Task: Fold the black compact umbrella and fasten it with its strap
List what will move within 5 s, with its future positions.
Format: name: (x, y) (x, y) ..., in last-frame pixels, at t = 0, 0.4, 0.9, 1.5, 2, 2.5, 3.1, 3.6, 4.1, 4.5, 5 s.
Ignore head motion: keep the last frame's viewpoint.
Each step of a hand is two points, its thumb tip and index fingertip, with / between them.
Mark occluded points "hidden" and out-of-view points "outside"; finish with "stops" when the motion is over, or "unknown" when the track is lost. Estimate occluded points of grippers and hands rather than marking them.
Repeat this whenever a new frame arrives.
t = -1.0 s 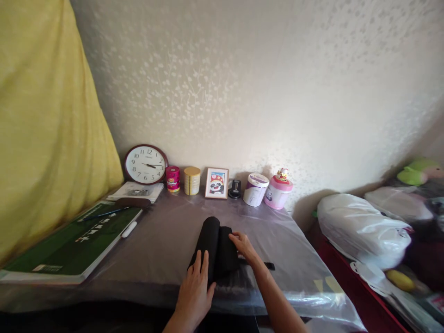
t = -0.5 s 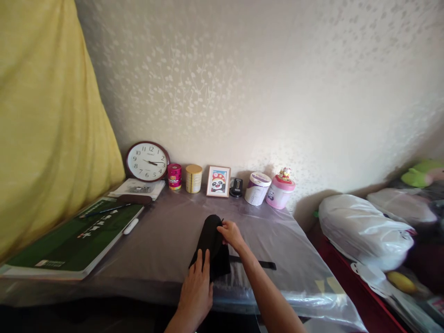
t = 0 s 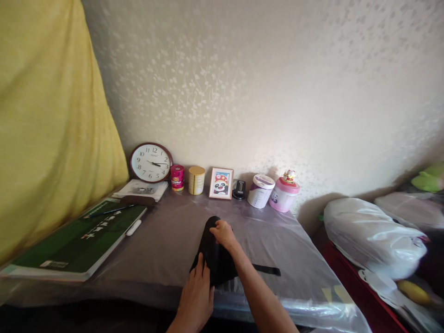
black compact umbrella: (212, 252) (210, 254) (210, 252) (208, 252) (211, 252) (207, 251) (204, 252) (206, 250) (207, 253) (209, 252) (222, 241)
left hand: (206, 287)/(207, 259) (204, 284)/(201, 263) (202, 287)/(206, 259) (200, 288)/(202, 254) (201, 285)/(202, 254) (203, 287)/(201, 253) (201, 284)/(198, 264) (201, 285)/(203, 257) (195, 289)/(202, 252) (186, 281)/(189, 248) (198, 269)/(200, 247)
right hand: (213, 230)/(212, 227) (203, 233)/(206, 229) (200, 245)/(195, 247) (217, 217)/(214, 218) (231, 235)/(233, 234) (214, 230)/(213, 228) (202, 234)/(201, 229) (200, 243)/(194, 243) (204, 224)/(198, 228) (227, 221)/(223, 222) unknown

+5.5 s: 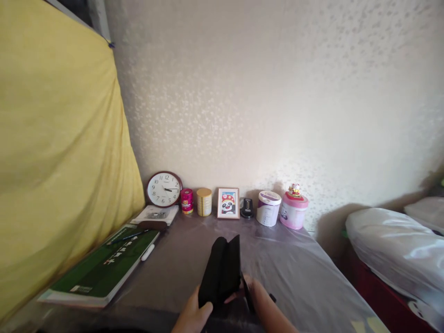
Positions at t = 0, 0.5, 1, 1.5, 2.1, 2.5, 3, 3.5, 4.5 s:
black compact umbrella: (220, 272) (226, 278) (225, 280) (224, 282) (223, 277) (222, 276) (225, 279) (229, 274) (225, 275)
left hand: (209, 304)/(211, 284) (213, 315)/(204, 283) (213, 317)/(203, 286) (213, 319)/(206, 284) (219, 307)/(217, 289) (214, 319)/(221, 287) (209, 310)/(220, 279) (212, 314)/(221, 276) (212, 317)/(212, 285)
right hand: (225, 267)/(223, 263) (248, 251)/(245, 259) (230, 252)/(229, 253) (212, 259)/(213, 252) (208, 263)/(206, 271) (210, 270)/(206, 275) (220, 241)/(216, 244) (247, 262)/(246, 265) (214, 262)/(214, 259)

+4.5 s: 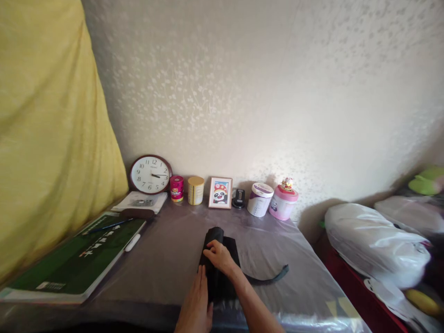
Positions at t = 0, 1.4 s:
left hand: (203, 305)/(204, 274) (212, 290)/(210, 267)
right hand: (206, 252)/(206, 249) (230, 232)/(229, 229)

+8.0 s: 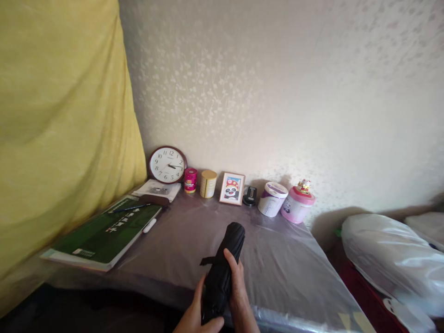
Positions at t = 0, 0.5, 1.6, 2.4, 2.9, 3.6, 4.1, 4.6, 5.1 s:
black compact umbrella: (223, 269) (221, 267) (216, 259) (217, 257) (214, 261) (215, 261) (217, 263) (208, 258) (208, 255)
left hand: (219, 317)/(210, 274) (214, 317)/(205, 267) (208, 284)/(209, 259) (206, 288)/(213, 267) (204, 291)/(205, 266) (190, 309)/(203, 270) (191, 304)/(202, 269) (178, 283)/(181, 256) (179, 285)/(183, 253)
right hand: (228, 252)/(225, 251) (222, 253)/(223, 249) (220, 269)/(212, 259) (215, 255)/(213, 255) (218, 243)/(214, 246) (214, 257)/(207, 256) (245, 257)/(244, 263) (251, 261)/(248, 266) (251, 263)/(248, 267)

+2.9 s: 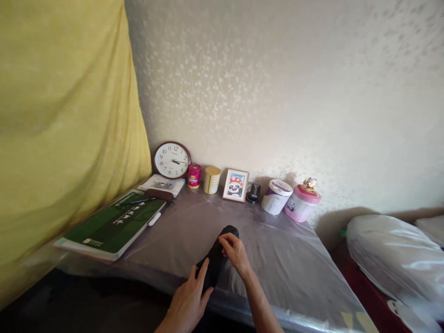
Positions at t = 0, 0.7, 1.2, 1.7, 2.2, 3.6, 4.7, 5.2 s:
black compact umbrella: (217, 256) (218, 256) (219, 259) (211, 253) (211, 251) (217, 244) (238, 261) (238, 264)
left hand: (206, 285)/(207, 261) (192, 301)/(206, 265) (194, 296)/(205, 263) (182, 276)/(184, 250) (183, 278)/(186, 248) (215, 276)/(214, 269) (217, 303)/(214, 262) (211, 308)/(221, 277)
right hand: (220, 239)/(217, 241) (217, 253)/(209, 252) (247, 254)/(247, 259) (253, 258)/(251, 262) (254, 260)/(251, 264) (239, 249)/(239, 257) (251, 248)/(241, 236) (227, 234)/(224, 235)

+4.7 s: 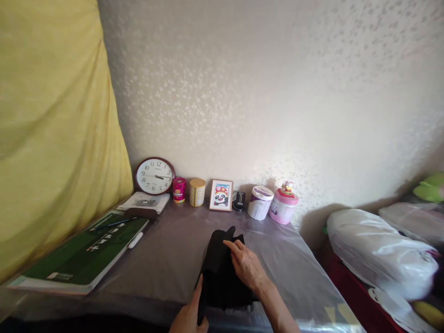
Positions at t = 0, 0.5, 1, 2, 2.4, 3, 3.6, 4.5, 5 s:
black compact umbrella: (223, 270) (223, 274) (223, 275) (227, 277) (228, 278) (229, 275) (226, 274) (222, 273) (222, 271)
left hand: (203, 319)/(200, 276) (197, 326)/(208, 290) unknown
right hand: (234, 254)/(224, 244) (211, 244)/(208, 245) (208, 254)/(206, 255) (223, 235)/(220, 238) (219, 249)/(214, 248) (254, 266)/(253, 267) (231, 247)/(231, 242) (207, 257)/(204, 256) (217, 266)/(210, 265)

